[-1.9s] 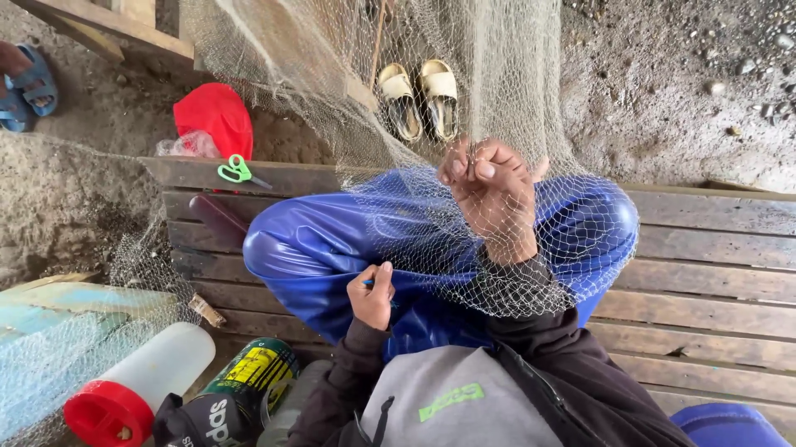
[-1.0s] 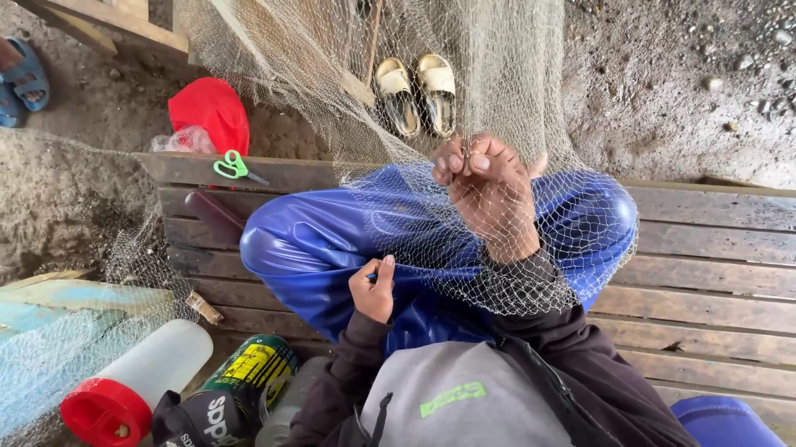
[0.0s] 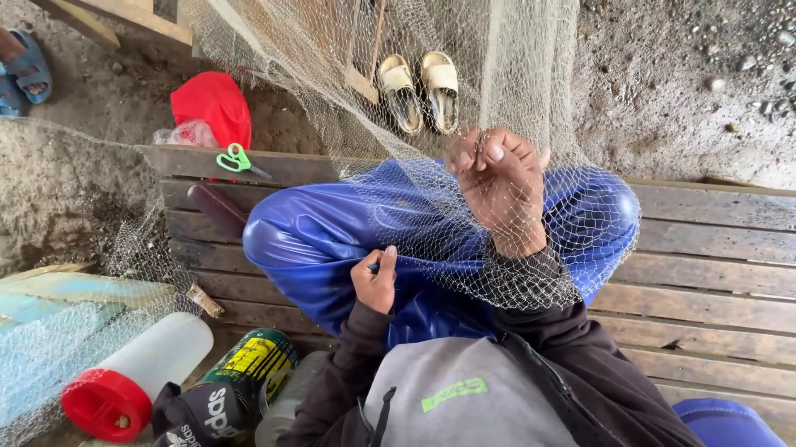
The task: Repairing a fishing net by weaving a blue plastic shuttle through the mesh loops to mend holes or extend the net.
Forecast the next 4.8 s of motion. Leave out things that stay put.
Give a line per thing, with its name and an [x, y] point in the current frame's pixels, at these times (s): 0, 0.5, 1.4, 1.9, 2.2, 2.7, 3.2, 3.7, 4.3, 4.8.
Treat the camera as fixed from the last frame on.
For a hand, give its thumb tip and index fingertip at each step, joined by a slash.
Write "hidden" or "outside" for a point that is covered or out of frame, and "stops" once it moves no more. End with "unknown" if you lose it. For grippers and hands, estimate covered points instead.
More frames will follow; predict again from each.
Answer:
blue plastic netting shuttle: [374, 267] [366, 269] [436, 159] [436, 141] [466, 153] [513, 193] [434, 176] [446, 160] [206, 237] [268, 212]
white mesh fishing net: [488, 120] [495, 118] [517, 134] [509, 123] [504, 123] [505, 119] [516, 120] [517, 119] [505, 129] [504, 123]
left hand: [393, 248]/[395, 276] [384, 251]/[385, 278] [440, 160]/[465, 146] [439, 145]/[461, 129] [453, 161]/[476, 137] [535, 276]/[555, 270] [456, 168]/[474, 167] [453, 166]/[472, 150] [187, 248]/[236, 217] [263, 227]/[271, 193]
right hand: [493, 148]/[488, 168] [500, 144]/[496, 160] [520, 163]/[514, 176] [504, 158]/[501, 172] [497, 155]/[490, 169] [514, 159]/[512, 169] [526, 145]/[526, 162] [533, 138]/[524, 149] [516, 160]/[517, 170] [512, 154]/[516, 164]

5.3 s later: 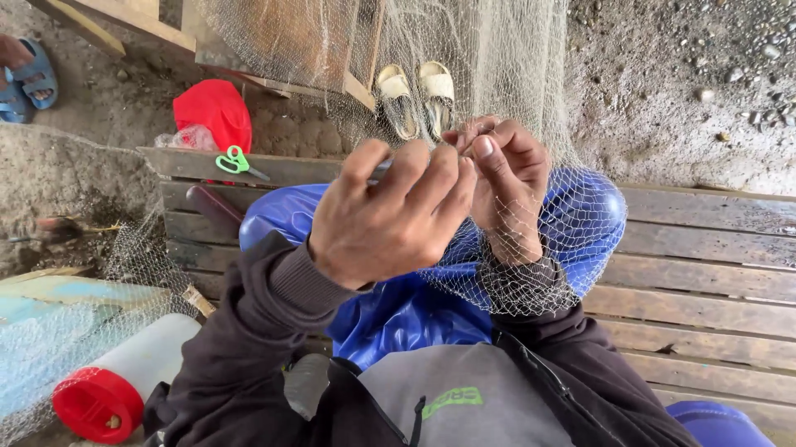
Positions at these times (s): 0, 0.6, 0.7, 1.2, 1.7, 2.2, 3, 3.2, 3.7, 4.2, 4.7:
blue plastic netting shuttle: [383, 169] [427, 224] [409, 227] [380, 271] [367, 291] [381, 287] [389, 283] [385, 281] [371, 282] [338, 211] [411, 144]
white mesh fishing net: [483, 117] [484, 119] [480, 117] [470, 107] [468, 111] [453, 133] [444, 139] [447, 140] [457, 137] [474, 128] [483, 126]
left hand: [459, 172]/[458, 163] [443, 240]/[466, 223] [423, 268]/[453, 247] [399, 270]/[403, 226] [376, 272]/[379, 300] [393, 263]/[383, 296] [397, 262]/[387, 290] [398, 262]/[386, 290] [390, 264]/[377, 294] [375, 223]/[392, 186] [419, 151]/[438, 125]
right hand: [480, 143]/[479, 160] [479, 145]/[481, 160] [480, 147]/[480, 157] [479, 130]/[477, 142] [473, 140]/[473, 149] [447, 173]/[448, 183] [443, 163]/[441, 182] [442, 162]/[440, 180] [459, 156]/[459, 170] [484, 149]/[482, 172] [488, 160]/[484, 182]

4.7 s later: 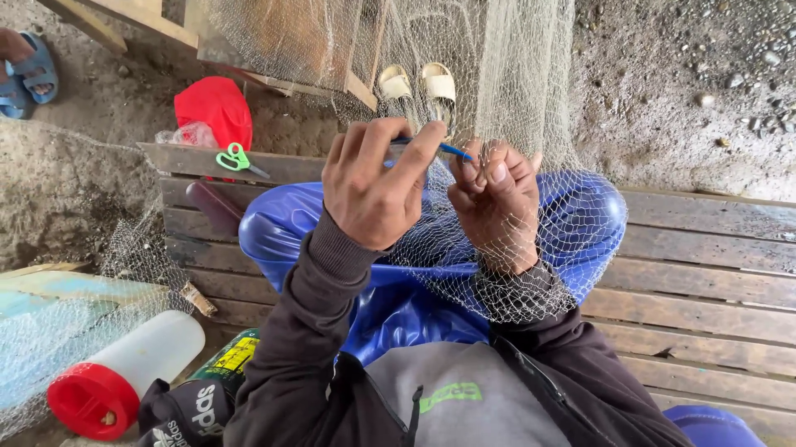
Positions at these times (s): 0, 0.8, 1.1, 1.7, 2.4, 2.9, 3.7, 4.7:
blue plastic netting shuttle: [417, 144] [471, 185] [435, 203] [434, 155] [340, 376] [299, 280] hidden hidden
white mesh fishing net: [488, 128] [479, 120] [490, 116] [492, 116] [467, 117] [467, 115] [443, 128] [469, 121]
left hand: [424, 151]/[444, 126] [489, 230]/[503, 227] [449, 193]/[460, 189] [437, 155]/[455, 148] [335, 420]/[379, 421] [261, 293]/[289, 292] [398, 223]/[419, 201] [422, 228]/[451, 204]
right hand: [492, 162]/[488, 183] [480, 158]/[475, 173] [512, 136]/[508, 161] [506, 129]/[497, 151] [462, 137]/[465, 148] [468, 129]/[462, 140] [443, 158]/[441, 166] [475, 150]/[469, 152]

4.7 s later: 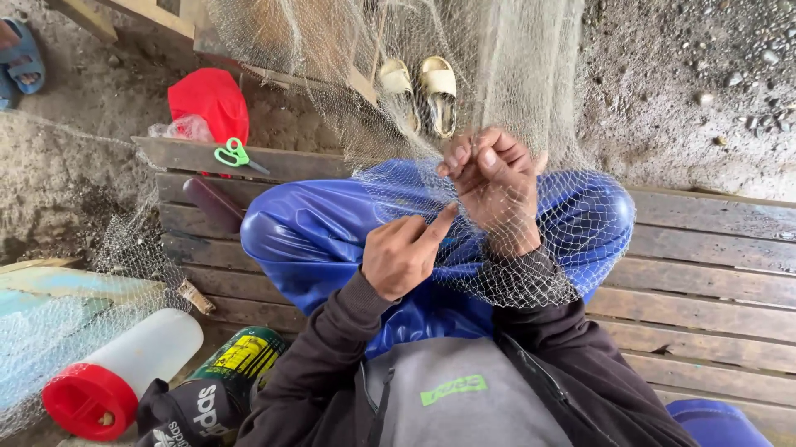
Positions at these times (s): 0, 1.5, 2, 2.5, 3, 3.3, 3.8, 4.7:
blue plastic netting shuttle: hidden [351, 231] [312, 165] [438, 116] [486, 138] [514, 179] [445, 166] [59, 227]
white mesh fishing net: [480, 123] [485, 128] [490, 125] [508, 118] [504, 110] [504, 111] [517, 112] [521, 108]
left hand: [429, 230]/[459, 206] [353, 221]/[371, 200] [338, 157]/[362, 140] [432, 110]/[452, 97] [494, 156]/[518, 146] [553, 256]/[554, 258] [452, 153]/[460, 158] [11, 249]/[72, 230]
right hand: [486, 152]/[480, 155] [484, 157]/[483, 161] [488, 153]/[488, 150] [508, 151]/[498, 152] [519, 142]/[511, 146] [513, 142]/[492, 145] [526, 141]/[523, 140] [534, 134]/[531, 130]

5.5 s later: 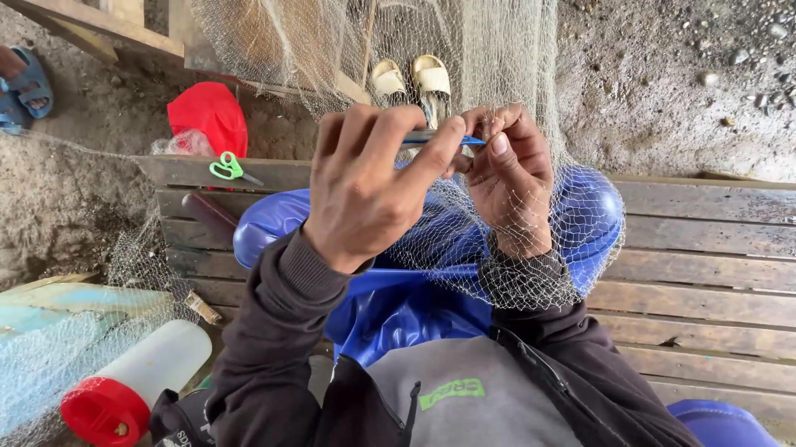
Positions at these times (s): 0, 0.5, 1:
left hand: [447, 137]/[451, 121] [427, 130]/[464, 120] [435, 137]/[460, 121]

